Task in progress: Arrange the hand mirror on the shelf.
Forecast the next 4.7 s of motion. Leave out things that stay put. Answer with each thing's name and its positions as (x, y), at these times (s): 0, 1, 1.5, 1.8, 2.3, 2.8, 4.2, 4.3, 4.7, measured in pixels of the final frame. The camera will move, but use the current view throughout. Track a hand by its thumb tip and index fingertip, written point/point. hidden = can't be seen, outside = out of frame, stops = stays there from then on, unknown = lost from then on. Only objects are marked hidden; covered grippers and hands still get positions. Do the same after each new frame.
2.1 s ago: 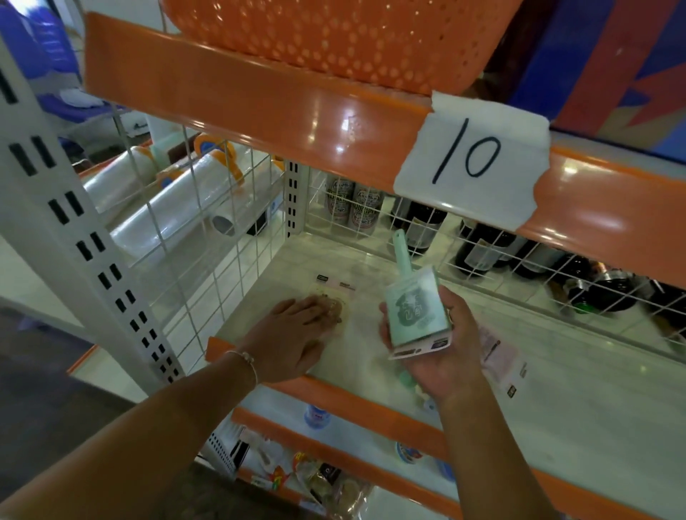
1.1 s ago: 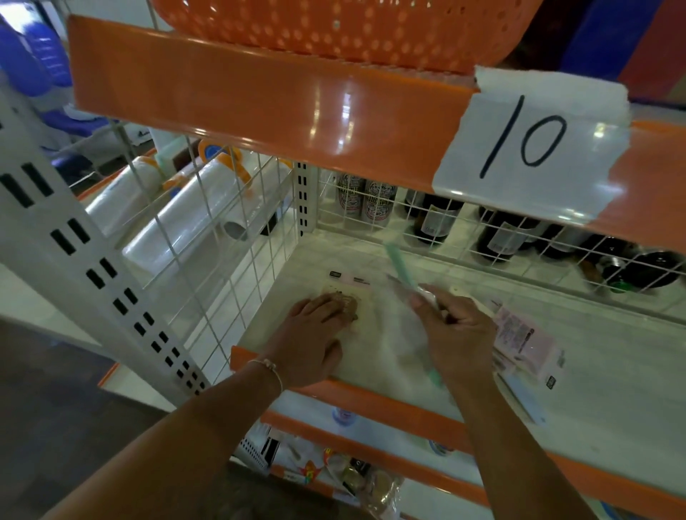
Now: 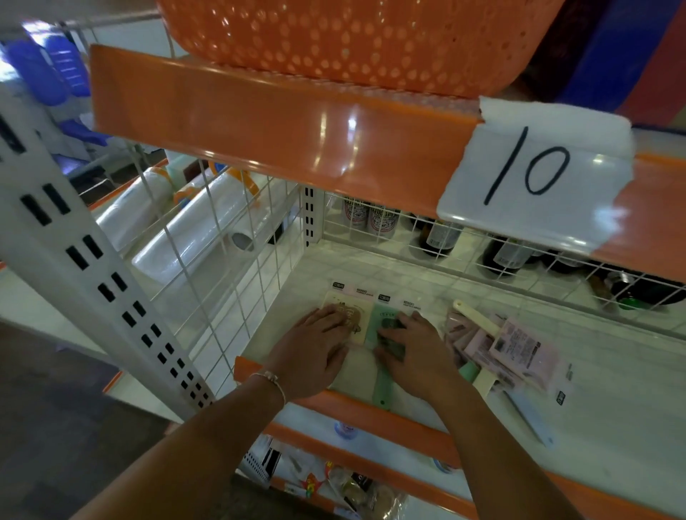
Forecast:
green packaged hand mirror: (388, 330) (387, 336) (393, 336) (403, 331) stops
cream packaged hand mirror: (521, 351) (521, 351) (521, 351) (521, 351) (529, 353) (494, 314) (345, 309) stops
left hand: (344, 345)/(348, 328) (340, 351)/(347, 334) (342, 349)/(350, 326) (344, 348)/(353, 321) (374, 339)/(380, 322) (436, 334)/(449, 410) (326, 325)/(318, 319) (323, 326)/(318, 320) (321, 324)/(315, 326)
right hand: (374, 347)/(378, 331) (375, 350)/(381, 334) (398, 332)/(402, 316) (465, 336)/(483, 302) (482, 352)/(511, 315) (453, 313)/(494, 273) (362, 317)/(362, 315) (359, 321)/(359, 322) (355, 323)/(354, 322)

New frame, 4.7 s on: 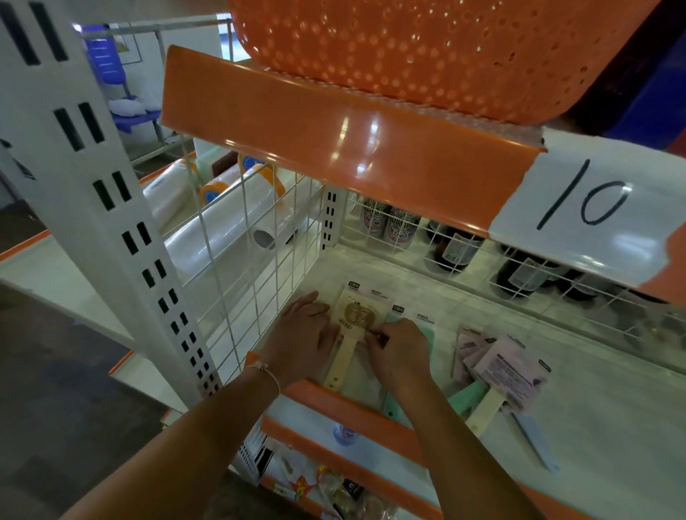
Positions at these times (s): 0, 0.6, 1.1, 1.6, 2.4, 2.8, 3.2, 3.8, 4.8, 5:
green packaged hand mirror: (418, 332) (418, 332) (418, 332) (418, 332) (405, 343) (404, 342) (402, 337) (410, 338) stops
cream packaged hand mirror: (511, 372) (511, 372) (511, 372) (511, 372) (511, 372) (511, 372) (511, 372) (503, 364) (489, 329) (453, 325)
left hand: (334, 327)/(326, 328) (333, 326)/(329, 318) (334, 327)/(329, 321) (333, 327)/(327, 322) (344, 333)/(345, 313) (346, 334)/(344, 308) (360, 354)/(347, 305) (341, 323)/(335, 302) (463, 344)/(467, 353) (425, 317)/(430, 325)
right hand: (367, 329)/(366, 328) (353, 337)/(366, 300) (354, 338)/(359, 303) (355, 336)/(362, 302) (397, 359)/(411, 341) (397, 358)/(410, 343) (382, 353)/(390, 334) (468, 358)/(490, 349) (514, 340)/(501, 343) (482, 335)/(460, 339)

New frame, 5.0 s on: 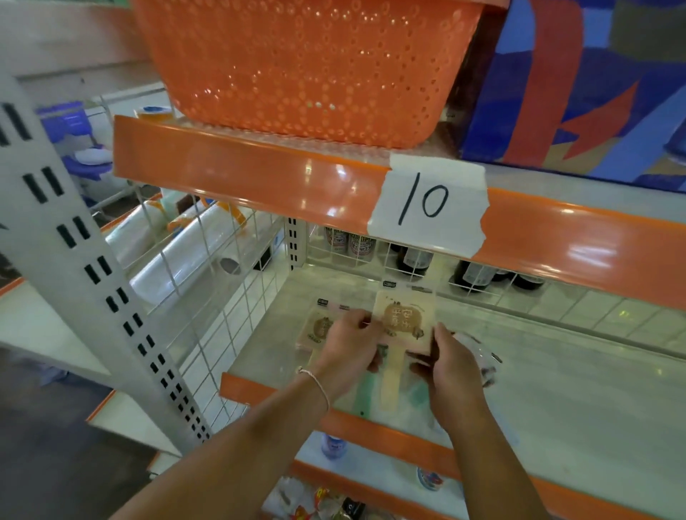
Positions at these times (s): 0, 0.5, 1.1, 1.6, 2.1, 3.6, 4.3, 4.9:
cream packaged hand mirror: (403, 321) (374, 311) (331, 326) stops
green packaged hand mirror: (419, 392) (419, 392) (419, 392) (419, 392) (419, 392) (419, 392) (459, 360) (431, 326)
left hand: (381, 318)/(387, 325) (303, 308)/(307, 301) (296, 337)/(300, 327) (296, 337)/(301, 327) (296, 338)/(299, 333) (304, 341)/(294, 354) (419, 366)/(421, 368) (394, 327)/(400, 331)
right hand: (432, 327)/(413, 334) (377, 322)/(381, 321) (338, 326)/(347, 336) (327, 332)/(346, 341) (336, 341)/(339, 349) (394, 349)/(403, 344) (434, 355)/(459, 347) (443, 338)/(433, 329)

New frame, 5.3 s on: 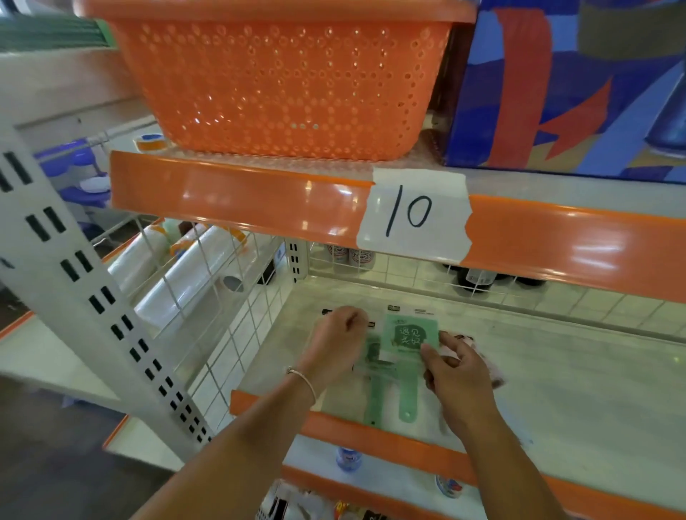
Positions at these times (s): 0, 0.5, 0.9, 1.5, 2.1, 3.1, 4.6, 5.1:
green packaged hand mirror: (409, 338) (383, 346) (377, 350) (374, 349) (372, 349) (388, 357) stops
blue packaged hand mirror: (485, 370) (485, 370) (485, 370) (485, 370) (485, 370) (516, 388) (442, 365) (431, 364)
left hand: (364, 315)/(371, 330) (310, 345)/(306, 335) (312, 344)/(307, 333) (313, 346)/(305, 326) (315, 348)/(313, 328) (430, 376)/(429, 349) (320, 331)/(313, 319) (324, 348)/(313, 327)
right hand: (422, 343)/(433, 330) (397, 349)/(405, 345) (386, 357)/(398, 373) (387, 357)/(402, 363) (386, 363)/(398, 369) (480, 393)/(508, 369) (442, 369)/(446, 360) (434, 369)/(448, 383)

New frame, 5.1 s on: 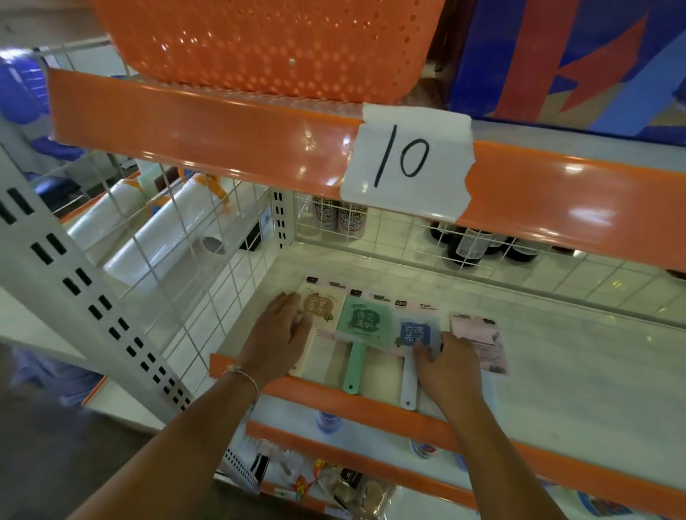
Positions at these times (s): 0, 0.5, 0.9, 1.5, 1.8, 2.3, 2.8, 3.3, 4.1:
blue packaged hand mirror: (479, 343) (479, 343) (479, 343) (473, 339) (472, 339) (458, 305) (422, 315) (438, 326) (416, 331)
left hand: (307, 314)/(297, 293) (307, 314)/(298, 295) (307, 314)/(298, 295) (379, 325)/(375, 299) (396, 337)/(392, 309) (428, 313)/(416, 348) (408, 307)/(400, 328) (330, 282)/(330, 278) (300, 317)/(295, 314)
right hand: (417, 339)/(430, 353) (414, 343)/(430, 338) (415, 345)/(422, 343) (461, 344)/(491, 337) (454, 348)/(484, 337) (474, 307)/(455, 309) (428, 330)/(431, 314) (438, 337)/(446, 326) (417, 341)/(433, 355)

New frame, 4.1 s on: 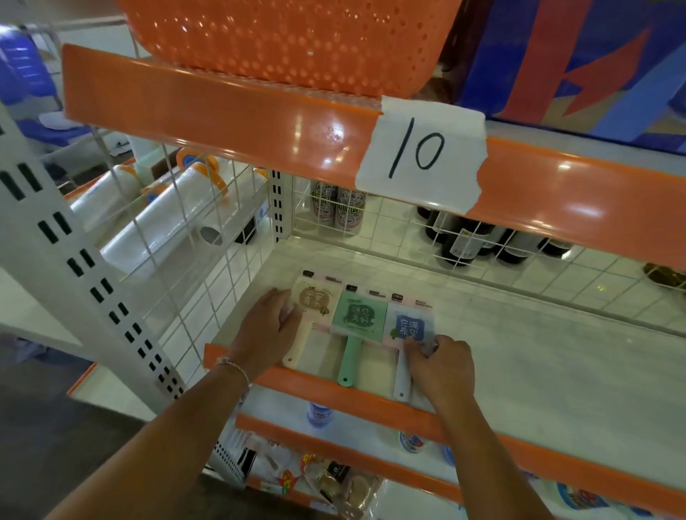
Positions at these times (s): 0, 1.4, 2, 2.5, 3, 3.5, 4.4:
round mirror in yellow and white packet: hidden hidden outside outside outside outside (620, 411)
left hand: (296, 309)/(291, 306) (297, 311)/(288, 292) (447, 392)/(445, 370) outside outside outside (611, 365)/(622, 385)
right hand: (411, 336)/(426, 351) (419, 343)/(436, 337) (508, 423)/(514, 417) outside outside outside (682, 403)/(642, 411)

